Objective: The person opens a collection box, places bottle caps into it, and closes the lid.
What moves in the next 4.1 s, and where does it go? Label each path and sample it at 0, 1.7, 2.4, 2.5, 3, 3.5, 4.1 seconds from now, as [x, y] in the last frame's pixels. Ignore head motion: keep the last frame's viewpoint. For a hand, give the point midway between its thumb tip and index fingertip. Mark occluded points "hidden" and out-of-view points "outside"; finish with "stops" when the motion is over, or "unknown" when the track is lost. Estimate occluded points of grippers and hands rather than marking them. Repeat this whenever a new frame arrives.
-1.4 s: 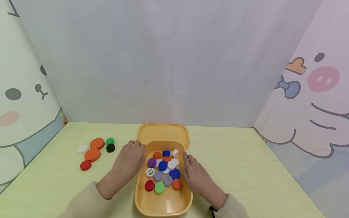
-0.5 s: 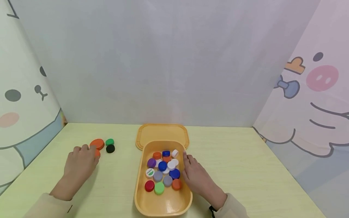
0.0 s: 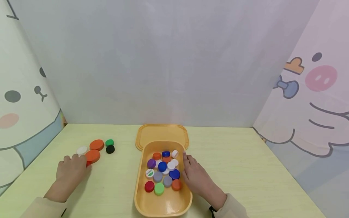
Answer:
red bottle cap: [87, 164] [130, 153] [156, 168] [156, 169] stops
left hand: [81, 170] [128, 157] [155, 172] [155, 173] [156, 174] [156, 174] [149, 165]

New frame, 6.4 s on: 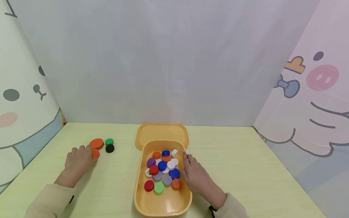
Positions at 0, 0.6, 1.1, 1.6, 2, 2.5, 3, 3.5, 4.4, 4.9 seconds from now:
large orange bottle cap: [94, 154] [94, 154] [107, 151] [124, 151] [138, 156] [156, 174] [160, 183] [159, 185] [160, 191] [159, 190]
left hand: [88, 159] [89, 158] [104, 154] [122, 154] [139, 160] [158, 178] [162, 188] [162, 190] [160, 189] [150, 168]

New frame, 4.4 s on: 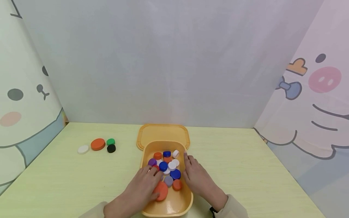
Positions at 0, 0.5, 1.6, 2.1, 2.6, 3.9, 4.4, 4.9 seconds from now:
black bottle cap: [111, 148] [111, 148] [111, 148] [111, 148] [113, 147] [119, 149] [130, 152] [145, 162]
left hand: [161, 190] [151, 169] [112, 153] [107, 153] [107, 153] [114, 154] [126, 156] [143, 167]

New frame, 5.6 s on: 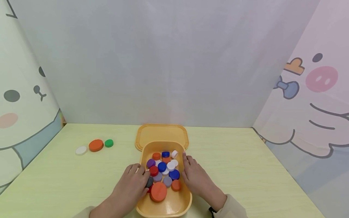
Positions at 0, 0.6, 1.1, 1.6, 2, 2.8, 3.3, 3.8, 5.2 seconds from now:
black bottle cap: [149, 182] [149, 187] [148, 192] [148, 197] stops
left hand: [148, 187] [147, 191] [146, 193] [149, 198] [152, 181] [129, 155] [116, 151] [107, 148] [106, 147]

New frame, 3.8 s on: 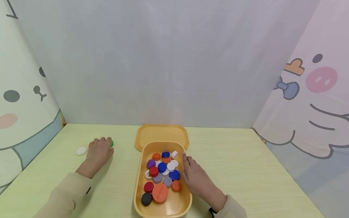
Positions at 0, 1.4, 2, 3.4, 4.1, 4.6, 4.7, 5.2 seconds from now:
dark green bottle cap: [111, 144] [112, 144] [113, 144] [138, 155] [161, 181] [170, 196] [171, 199] [170, 201]
left hand: [107, 148] [106, 148] [108, 148] [137, 159] [162, 186] [173, 200] [174, 202] [174, 205]

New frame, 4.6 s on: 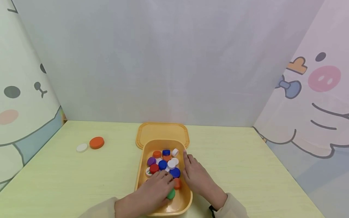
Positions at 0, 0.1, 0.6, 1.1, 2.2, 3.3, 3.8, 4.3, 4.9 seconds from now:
left hand: [173, 197] [174, 200] [174, 202] [173, 198] [127, 150] [91, 146] [91, 148] stops

